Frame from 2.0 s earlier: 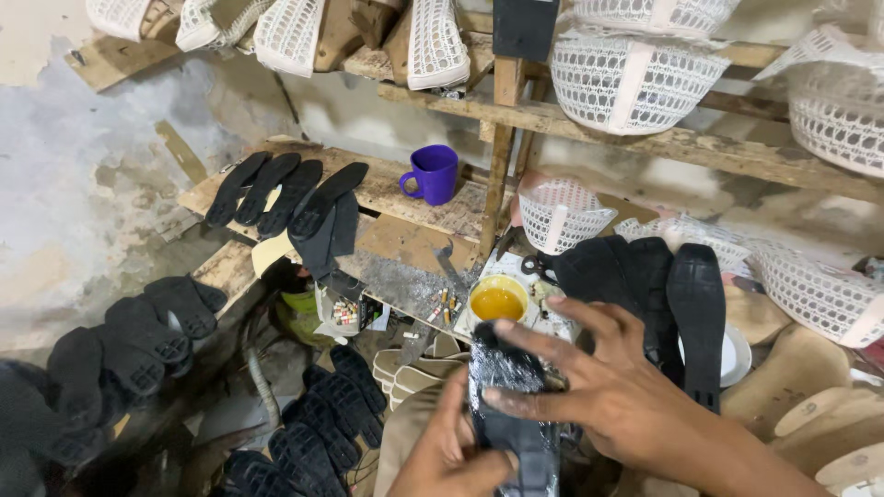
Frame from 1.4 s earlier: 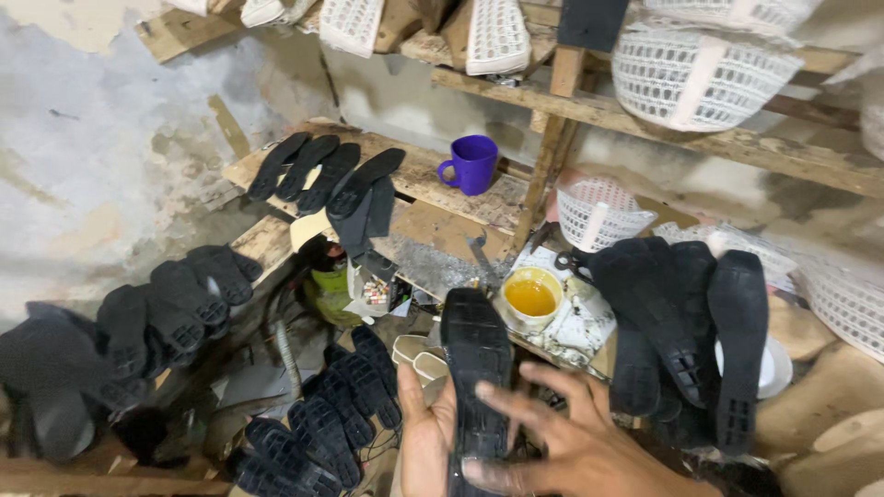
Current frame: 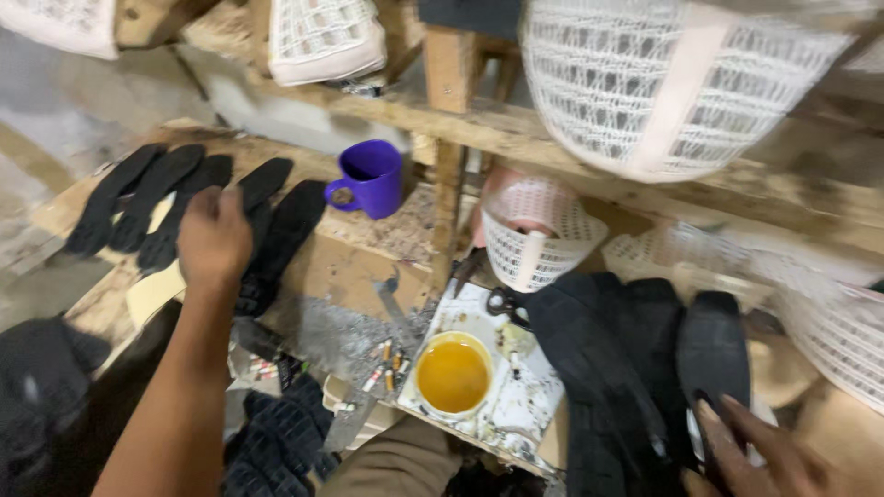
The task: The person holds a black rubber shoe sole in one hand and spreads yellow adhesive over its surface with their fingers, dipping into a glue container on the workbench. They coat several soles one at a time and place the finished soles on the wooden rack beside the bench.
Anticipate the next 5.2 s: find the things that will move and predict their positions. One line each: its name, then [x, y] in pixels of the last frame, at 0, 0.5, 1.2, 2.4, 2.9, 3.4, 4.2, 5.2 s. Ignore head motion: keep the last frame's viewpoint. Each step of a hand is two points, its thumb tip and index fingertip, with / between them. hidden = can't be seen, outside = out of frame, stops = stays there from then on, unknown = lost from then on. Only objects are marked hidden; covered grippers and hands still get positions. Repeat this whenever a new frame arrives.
black rubber shoe sole: [716, 387] [716, 370] outside outside outside outside outside outside
left hand: [237, 167]/[232, 176] [383, 406]/[386, 375] outside/[376, 460] outside/[440, 458] outside/[441, 478] outside/[377, 452] outside/[309, 482] outside
right hand: [690, 470]/[702, 408] [703, 423]/[750, 357] [502, 439]/[496, 372] outside outside outside outside outside

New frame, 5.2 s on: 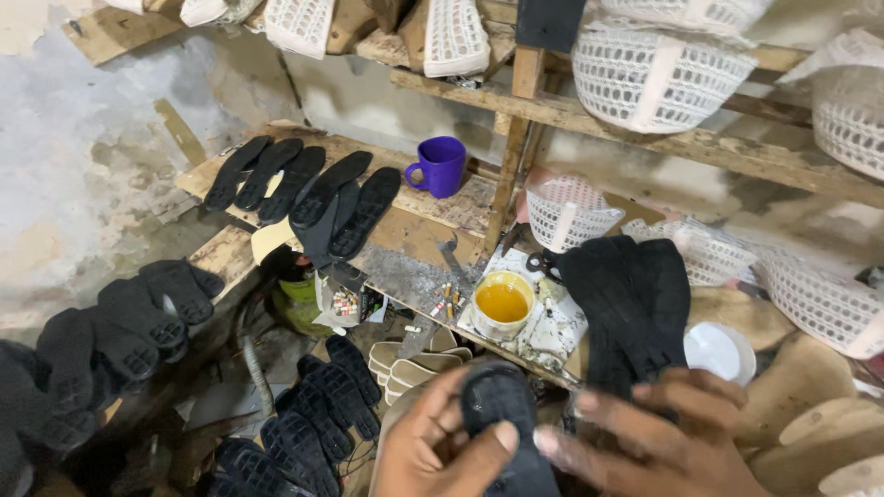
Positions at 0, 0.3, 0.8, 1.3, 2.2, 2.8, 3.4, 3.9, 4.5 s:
black rubber shoe sole: [506, 431] [508, 408] [474, 408] [499, 419] [459, 412] [453, 399] [522, 428] [507, 430] [484, 424]
left hand: [510, 434]/[499, 366] [487, 394]/[478, 355] [469, 446]/[460, 390] [484, 454]/[480, 384] [452, 437]/[453, 385] [472, 454]/[460, 388] [513, 484]/[536, 428] [522, 493]/[512, 400] [507, 495]/[488, 386]
right hand: [586, 458]/[560, 433] [544, 447]/[558, 348] [494, 317]/[500, 304] [558, 398]/[505, 375] [567, 389]/[501, 379] [518, 317]/[512, 320] [575, 415]/[539, 393] [588, 469]/[564, 448] [569, 457]/[542, 449]

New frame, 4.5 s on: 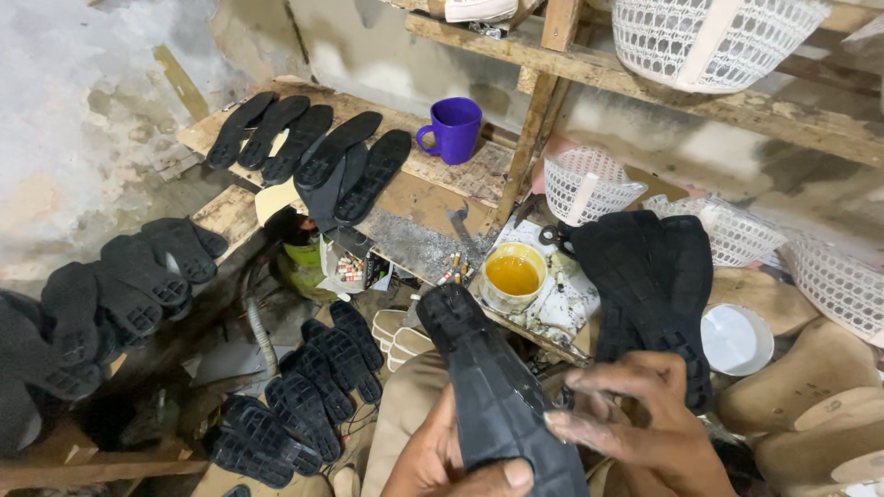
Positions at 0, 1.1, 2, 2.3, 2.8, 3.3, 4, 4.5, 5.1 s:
black rubber shoe sole: [495, 398] [458, 362] [402, 283] [439, 351] [496, 382] [492, 332] [465, 362] [419, 348] [462, 385]
left hand: [517, 470]/[499, 359] [481, 386]/[439, 321] [393, 307]/[350, 254] [442, 310]/[439, 279] [494, 340]/[504, 303] [495, 366]/[495, 327] [467, 376]/[461, 313] [423, 359]/[413, 315] [468, 402]/[454, 326]
right hand: [581, 434]/[554, 426] [574, 439]/[543, 409] [514, 310]/[522, 293] [543, 284]/[537, 273] [591, 336]/[537, 319] [531, 368]/[557, 268] [553, 417]/[511, 404] [558, 355]/[510, 329] [527, 304]/[511, 297]

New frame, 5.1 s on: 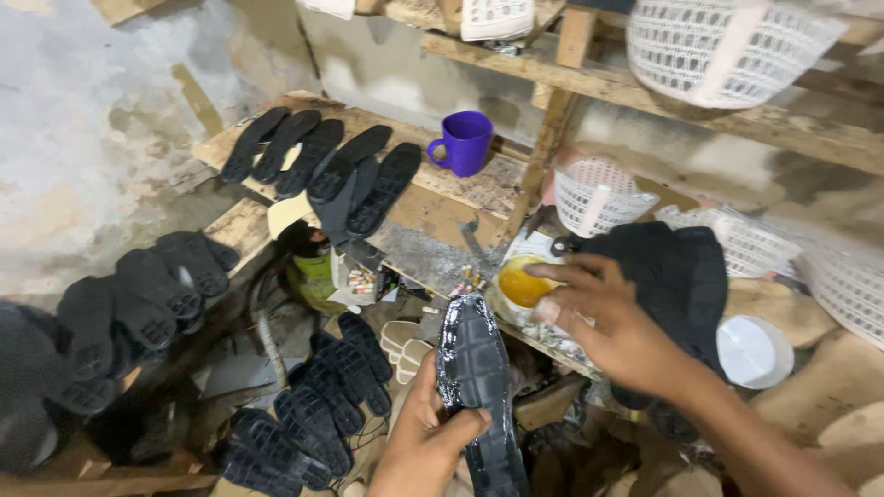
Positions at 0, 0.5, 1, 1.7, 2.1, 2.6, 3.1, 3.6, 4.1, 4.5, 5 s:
black rubber shoe sole: [478, 400] [508, 417] [521, 430] [480, 413] [432, 406] [381, 385] [349, 303] [356, 187] stops
black rubber shoe sole: [652, 293] [652, 293] [652, 293] [652, 293] [652, 293] [652, 293] [652, 293] [652, 293] [680, 302] [466, 324] [408, 375]
left hand: [485, 418]/[469, 340] [513, 457]/[494, 346] [521, 471]/[510, 357] [401, 392]/[489, 390] [366, 372]/[440, 351] [317, 358]/[391, 327] [309, 261]/[339, 272] [333, 135]/[324, 144] [481, 340]/[485, 325] [478, 333]/[499, 336] [424, 392]/[412, 350]
right hand: [543, 318]/[526, 311] [613, 393]/[519, 381] [607, 403]/[524, 392] [561, 425]/[475, 407] outside/[447, 476] [469, 456]/[416, 446] [677, 348]/[694, 287] [664, 404]/[693, 343] [691, 356]/[774, 295] [546, 402]/[578, 311] [534, 273]/[523, 269]

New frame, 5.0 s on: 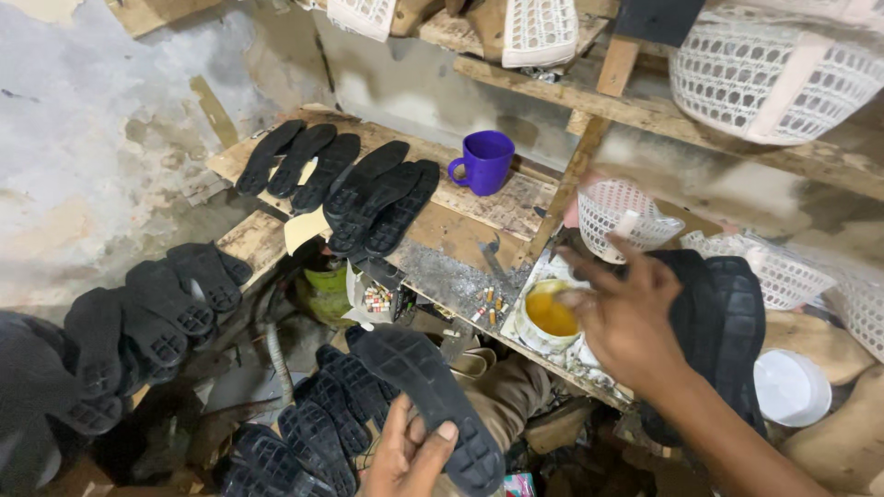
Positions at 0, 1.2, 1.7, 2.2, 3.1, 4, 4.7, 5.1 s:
black rubber shoe sole: [428, 403] [542, 449] [527, 435] [463, 404] [553, 466] [535, 452] [500, 453] [519, 454]
left hand: [446, 423]/[432, 377] [532, 455]/[525, 385] [540, 463]/[519, 389] [542, 444]/[430, 358] [554, 479]/[515, 386] [538, 474]/[513, 386] outside/[495, 418] outside/[503, 415]
right hand: [564, 303]/[550, 297] [602, 489]/[595, 476] outside outside/[578, 495] [656, 488]/[630, 448] [577, 469]/[592, 373] [542, 330]/[539, 313] [579, 431]/[543, 388]

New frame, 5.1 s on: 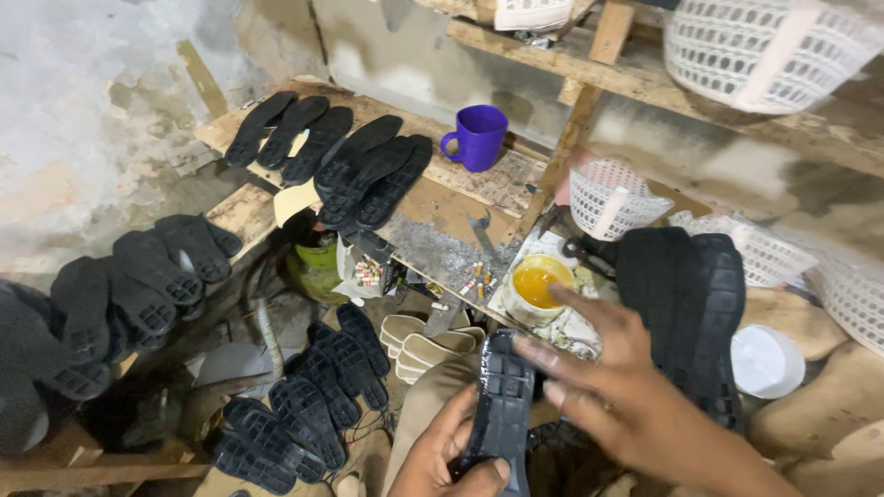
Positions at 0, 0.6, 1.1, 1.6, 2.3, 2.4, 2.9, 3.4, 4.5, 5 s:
black rubber shoe sole: [503, 421] [503, 420] [471, 416] [480, 405] [506, 426] [508, 433] [470, 412] [486, 422] [388, 322] [439, 409]
left hand: [497, 465]/[489, 385] [497, 474]/[484, 382] [477, 436]/[464, 367] [497, 464]/[483, 377] outside/[505, 387] [524, 496]/[503, 376] [502, 474]/[475, 373] [510, 476]/[468, 361] [435, 368]/[403, 297] [443, 373]/[444, 335]
right hand: [561, 396]/[527, 354] [600, 418]/[535, 412] [546, 327]/[538, 292] [562, 340]/[529, 330] [584, 431]/[556, 438] [579, 442]/[547, 434] [571, 450]/[544, 454] [582, 419]/[544, 412] [544, 389]/[517, 340] [559, 308]/[559, 289]

